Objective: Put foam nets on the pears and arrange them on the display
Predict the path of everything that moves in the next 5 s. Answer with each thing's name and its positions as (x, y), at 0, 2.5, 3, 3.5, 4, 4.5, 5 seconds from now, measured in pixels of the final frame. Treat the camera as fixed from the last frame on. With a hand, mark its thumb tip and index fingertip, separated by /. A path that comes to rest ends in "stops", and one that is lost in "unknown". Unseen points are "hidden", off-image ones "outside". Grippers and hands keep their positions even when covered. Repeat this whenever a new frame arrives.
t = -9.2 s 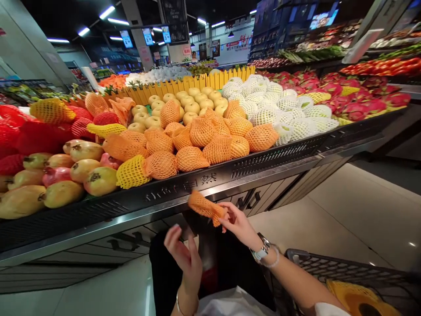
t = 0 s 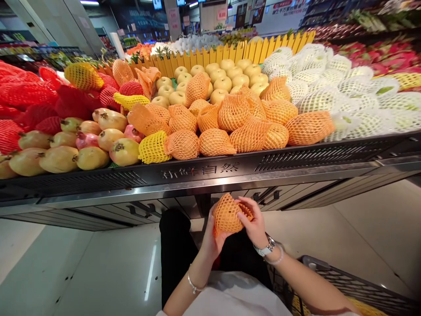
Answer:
orange foam net: (230, 214) (171, 100) (175, 98) stops
round yellow pear: (230, 215) (171, 100) (175, 98) stops
yellow foam net with sticker: hidden hidden hidden (349, 220) (280, 209) outside (361, 254)
left hand: (213, 215)/(222, 206) (172, 88)/(160, 67) (187, 222)/(193, 224) (201, 215)/(207, 216) (206, 209)/(209, 200) (218, 222)/(220, 216) (326, 222)/(320, 215)

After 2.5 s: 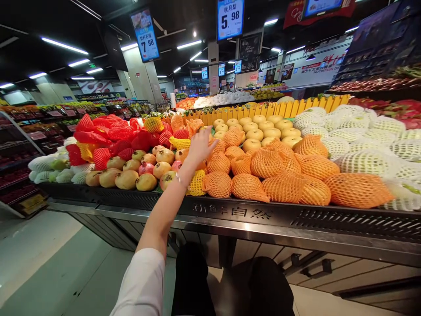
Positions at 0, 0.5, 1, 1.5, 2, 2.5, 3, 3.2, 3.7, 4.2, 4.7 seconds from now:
yellow foam net with sticker: hidden hidden outside (332, 282) hidden outside outside outside (306, 279) (288, 281) (278, 285)
left hand: (219, 140)/(212, 127) (213, 262)/(219, 268) (231, 259)/(236, 263) (237, 254)/(240, 244) (248, 275)/(250, 268) outside/(390, 306) (360, 281)/(360, 280) (349, 274)/(346, 274) (298, 281)/(290, 235) outside/(275, 277) (272, 284)/(266, 270)

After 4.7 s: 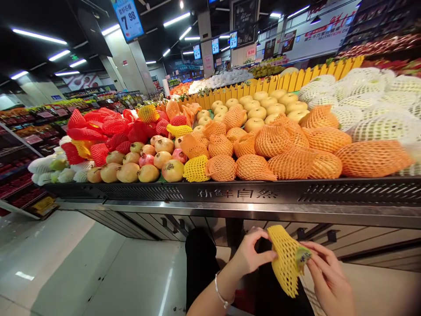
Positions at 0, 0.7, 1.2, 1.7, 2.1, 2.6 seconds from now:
yellow foam net with sticker: (287, 258) (276, 256) (279, 222) (295, 246) (292, 255) (290, 260)
left hand: (282, 258)/(274, 245) (258, 233)/(248, 238) (256, 232)/(255, 223) (264, 237)/(271, 240) (269, 241)/(258, 240) (276, 260)/(287, 266)
right hand: (308, 259)/(298, 253) (310, 247)/(302, 238) (327, 255)/(314, 241) (314, 254)/(303, 251) (297, 267)/(289, 240) (287, 260)/(278, 256)

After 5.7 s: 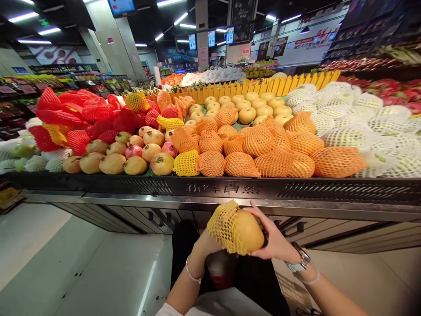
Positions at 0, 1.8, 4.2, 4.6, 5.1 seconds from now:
yellow foam net with sticker: (227, 227) (243, 230) (240, 118) (247, 119) (247, 119)
round yellow pear: (246, 232) (245, 231) (240, 118) (247, 119) (247, 119)
left hand: (238, 244)/(237, 229) (249, 225)/(256, 220) (202, 211)/(206, 210) (215, 220)/(217, 219) (220, 224)/(221, 224)
right hand: (247, 250)/(243, 211) (263, 223)/(247, 223) (240, 104)/(247, 106) outside unknown

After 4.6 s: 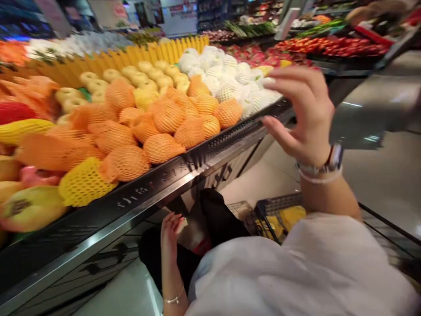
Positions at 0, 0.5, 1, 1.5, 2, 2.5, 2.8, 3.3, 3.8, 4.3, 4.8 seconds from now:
yellow foam net with sticker: hidden (302, 217) (301, 217) (300, 218) (265, 173) (197, 200) (192, 198) (194, 202) (197, 206) (199, 208) (199, 209)
left hand: (169, 218)/(172, 215) (177, 217)/(178, 215) (180, 223)/(180, 219) (178, 223)/(178, 219) (182, 221)/(182, 217) (186, 209)/(174, 205) (186, 209)/(172, 208) (182, 210)/(179, 211) (185, 213)/(181, 212) (187, 213)/(188, 215) (191, 214)/(190, 213)

